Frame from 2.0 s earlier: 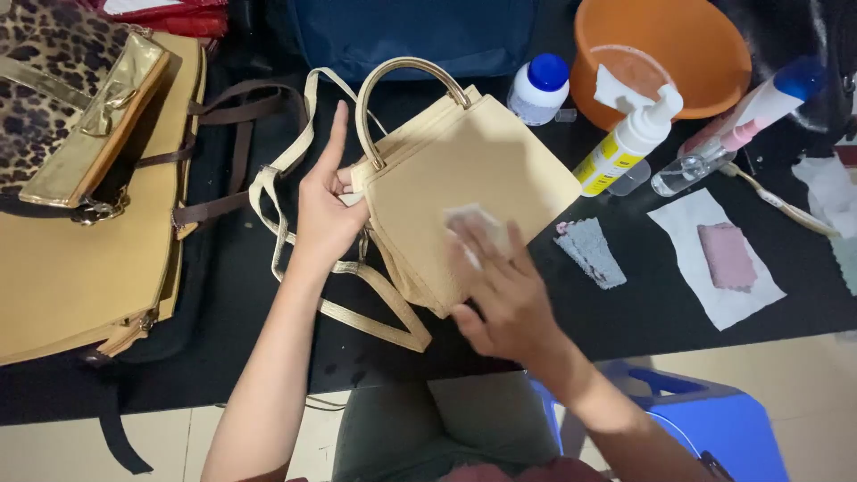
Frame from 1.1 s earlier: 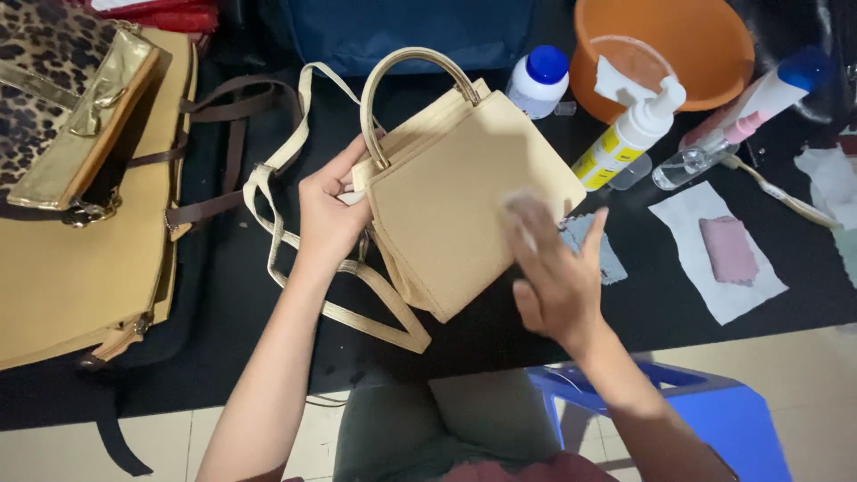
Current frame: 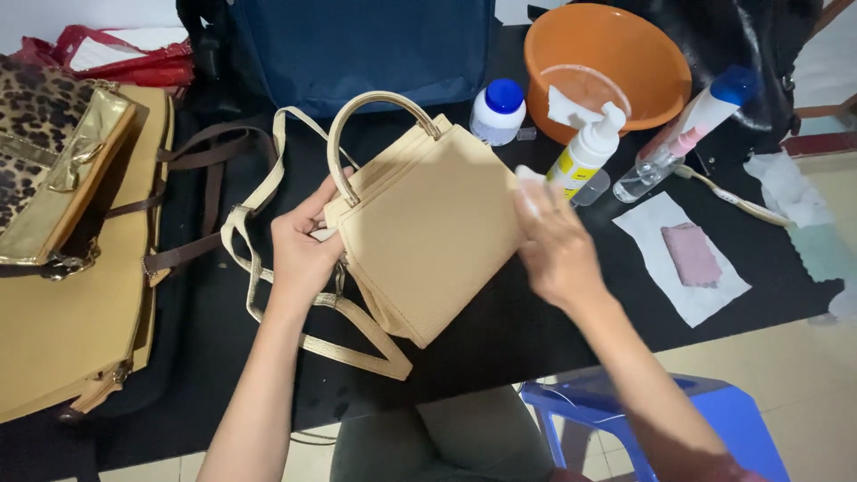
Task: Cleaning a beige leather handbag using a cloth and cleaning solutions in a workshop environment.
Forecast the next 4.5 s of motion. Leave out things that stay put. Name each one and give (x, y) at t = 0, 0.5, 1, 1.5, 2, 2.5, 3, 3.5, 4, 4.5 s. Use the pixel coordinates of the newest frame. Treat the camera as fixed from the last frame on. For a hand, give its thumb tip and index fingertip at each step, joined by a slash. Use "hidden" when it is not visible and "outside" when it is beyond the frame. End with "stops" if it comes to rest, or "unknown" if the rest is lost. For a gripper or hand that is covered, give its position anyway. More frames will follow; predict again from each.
white cleaning wipe: (532, 187) (530, 216) (408, 281) (523, 183) (407, 300) (510, 191) (447, 274) (460, 214) (422, 310) (524, 201)
right hand: (528, 235)/(519, 192) (538, 271)/(521, 227) (412, 385)/(384, 305) (522, 232)/(513, 184) (415, 425)/(386, 331) (498, 244)/(481, 202) (465, 367)/(438, 296) (451, 312)/(430, 228) (444, 422)/(410, 340) (512, 263)/(509, 213)

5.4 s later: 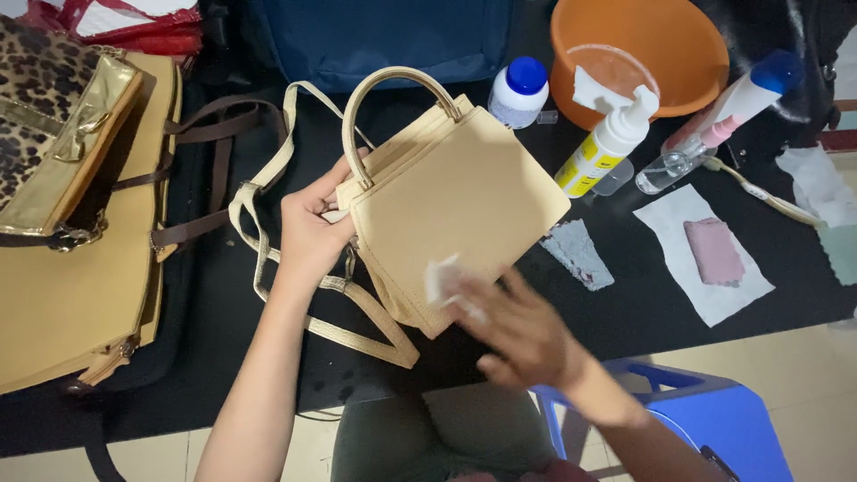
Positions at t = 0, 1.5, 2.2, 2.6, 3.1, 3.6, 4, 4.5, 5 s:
white cleaning wipe: (449, 284) (521, 229) (430, 308) (597, 171) (460, 217) (469, 249) (542, 162) (526, 176) (409, 249)
right hand: (478, 366)/(451, 310) (523, 311)/(517, 251) (453, 425)/(420, 344) (580, 229)/(597, 175) (434, 332)/(428, 242) (513, 331)/(490, 271) (540, 218)/(535, 171) (485, 231)/(494, 176) (391, 365)/(372, 267)

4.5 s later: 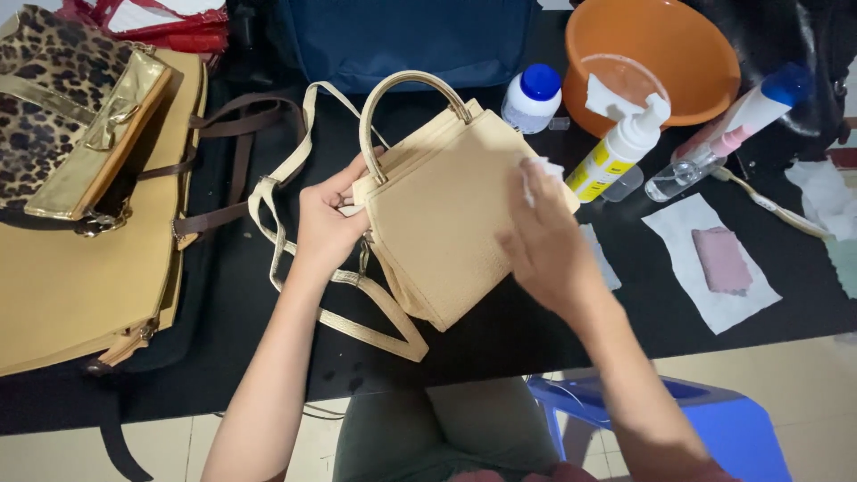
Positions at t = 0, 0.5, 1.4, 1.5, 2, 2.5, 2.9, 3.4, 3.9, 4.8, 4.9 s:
white cleaning wipe: (541, 177) (428, 242) (516, 214) (477, 234) (511, 260) (562, 214) (460, 289) (570, 193) (444, 284) (422, 266) (448, 272)
right hand: (499, 229)/(509, 176) (407, 352)/(391, 258) (503, 277)/(489, 219) (465, 318)/(449, 246) (518, 316)/(499, 271) (542, 280)/(552, 218) (451, 377)/(435, 305) (570, 237)/(560, 192) (450, 388)/(413, 311) (436, 387)/(399, 291) (461, 383)/(425, 294)

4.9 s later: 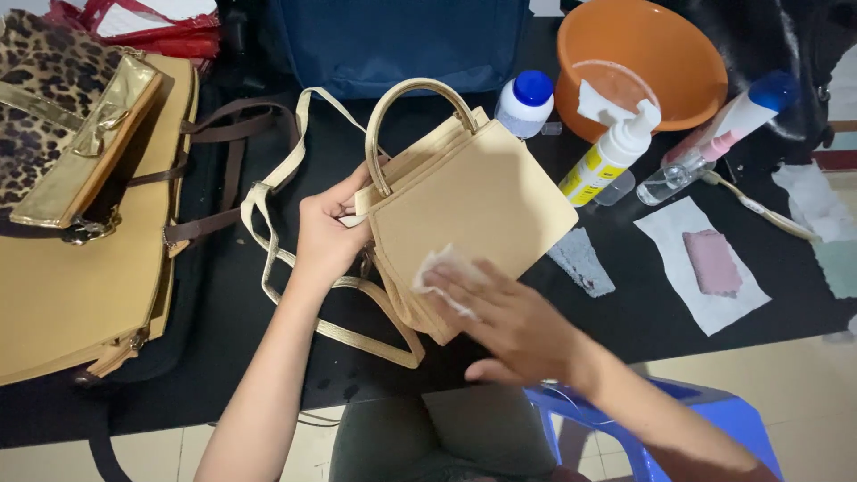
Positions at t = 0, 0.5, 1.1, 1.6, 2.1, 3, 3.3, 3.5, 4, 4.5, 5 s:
white cleaning wipe: (443, 276) (472, 150) (450, 294) (481, 142) (507, 130) (460, 225) (489, 161) (381, 233) (504, 261) (464, 247) (429, 291)
right hand: (458, 387)/(420, 298) (442, 221)/(442, 157) (477, 406)/(433, 321) (462, 214)/(445, 155) (478, 193)/(476, 152) (455, 296)/(429, 232) (456, 225)/(452, 170) (359, 346)/(359, 247) (555, 291)/(550, 257) (444, 312)/(443, 251) (417, 390)/(406, 303)

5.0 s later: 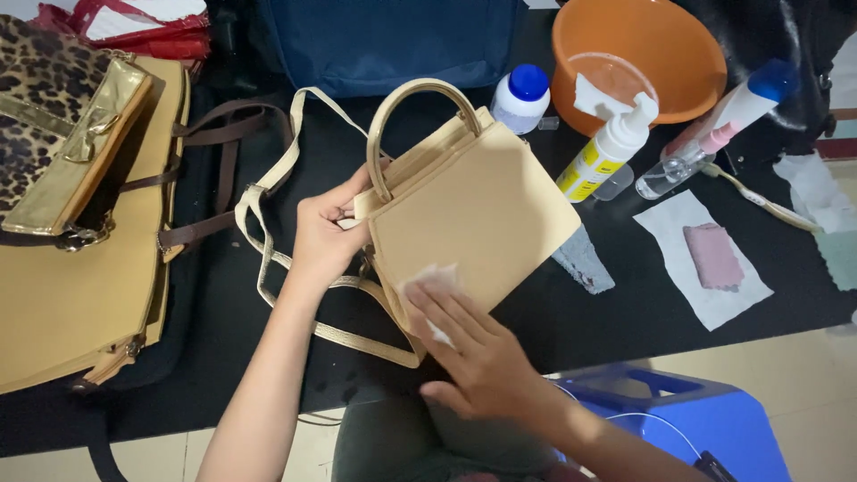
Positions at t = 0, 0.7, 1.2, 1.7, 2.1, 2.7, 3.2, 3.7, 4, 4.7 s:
white cleaning wipe: (428, 293) (453, 303) (473, 241) (561, 203) (448, 291) (471, 194) (522, 220) (433, 142) (399, 232) (454, 165)
left hand: (390, 209)/(382, 160) (393, 211)/(372, 153) (393, 211)/(375, 155) (392, 211)/(381, 159) (388, 208)/(376, 158) (388, 213)/(370, 154) (387, 211)/(368, 153) (383, 213)/(364, 156) (382, 209)/(372, 160) (375, 197)/(366, 152)
right hand: (418, 393)/(406, 305) (469, 379)/(438, 322) (465, 318)/(446, 256) (557, 265)/(537, 206) (446, 392)/(427, 307) (432, 274)/(446, 198) (513, 278)/(497, 222) (376, 216)/(383, 196) (367, 331)/(359, 246) (415, 228)/(424, 166)

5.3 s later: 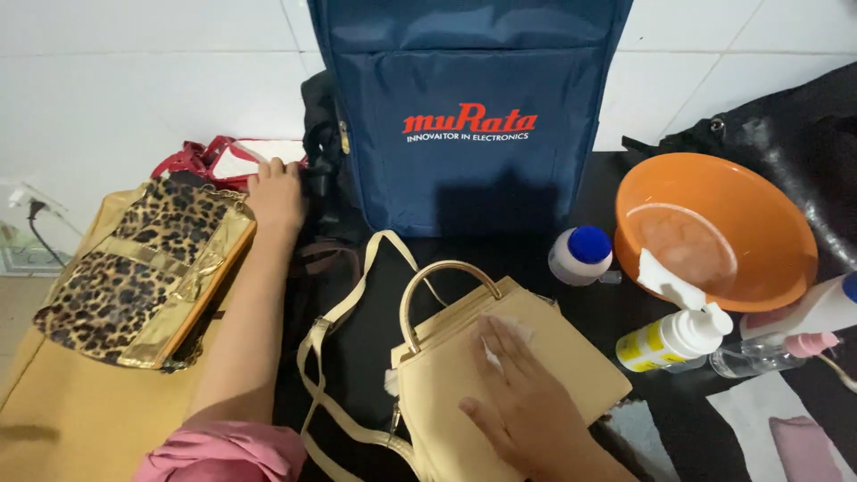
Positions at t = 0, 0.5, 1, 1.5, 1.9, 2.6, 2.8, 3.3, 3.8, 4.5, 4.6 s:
small red tube: hidden (238, 145) (257, 158) (290, 164) (309, 168) (289, 158) (286, 190) (342, 220) (357, 242) (287, 187) (289, 184)
left hand: (306, 197)/(293, 171) (219, 138)/(235, 132) (246, 147)/(251, 149) (313, 158)/(319, 147) (317, 173)/(310, 158) (292, 170)/(274, 120) (281, 209)/(299, 164) (339, 237)/(330, 209) (347, 251)/(345, 236) (281, 199)/(283, 178) (277, 197)/(282, 172)

